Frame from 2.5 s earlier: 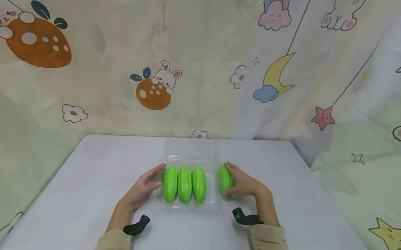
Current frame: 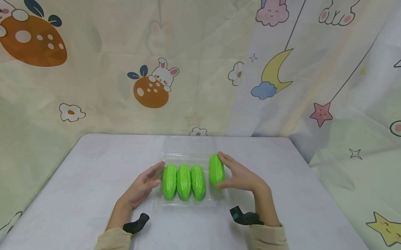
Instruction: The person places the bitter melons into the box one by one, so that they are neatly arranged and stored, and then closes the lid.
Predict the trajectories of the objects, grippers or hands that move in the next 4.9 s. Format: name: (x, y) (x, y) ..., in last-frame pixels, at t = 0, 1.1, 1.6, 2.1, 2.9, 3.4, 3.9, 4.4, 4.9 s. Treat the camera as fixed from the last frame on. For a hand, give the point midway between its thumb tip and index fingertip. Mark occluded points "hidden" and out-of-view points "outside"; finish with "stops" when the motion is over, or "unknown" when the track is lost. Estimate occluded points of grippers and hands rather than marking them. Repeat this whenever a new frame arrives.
green bitter melon: (216, 172) (211, 177) (211, 179) stops
right hand: (218, 170) (212, 176) (210, 177) (210, 177) (210, 175) (210, 177) stops

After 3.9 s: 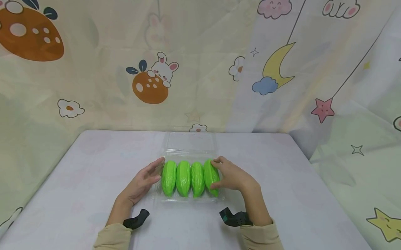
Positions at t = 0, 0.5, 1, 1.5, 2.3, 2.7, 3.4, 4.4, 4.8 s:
right hand: (212, 175) (214, 176) (211, 175) (210, 177) (211, 179) (212, 177) (222, 145) (215, 150) (215, 149)

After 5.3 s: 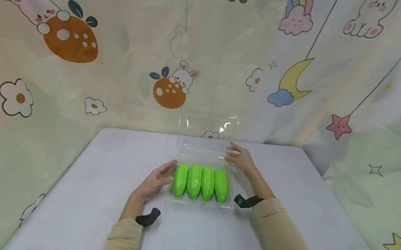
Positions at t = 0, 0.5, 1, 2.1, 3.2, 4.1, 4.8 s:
clear plastic box's hinged lid: (207, 135) (206, 135) (206, 152) (201, 171) (200, 175) stops
left hand: (176, 170) (175, 170) (175, 169) (172, 166) (169, 178) stops
right hand: (229, 149) (230, 151) (232, 157) (232, 166) (233, 178) (233, 184) (233, 185)

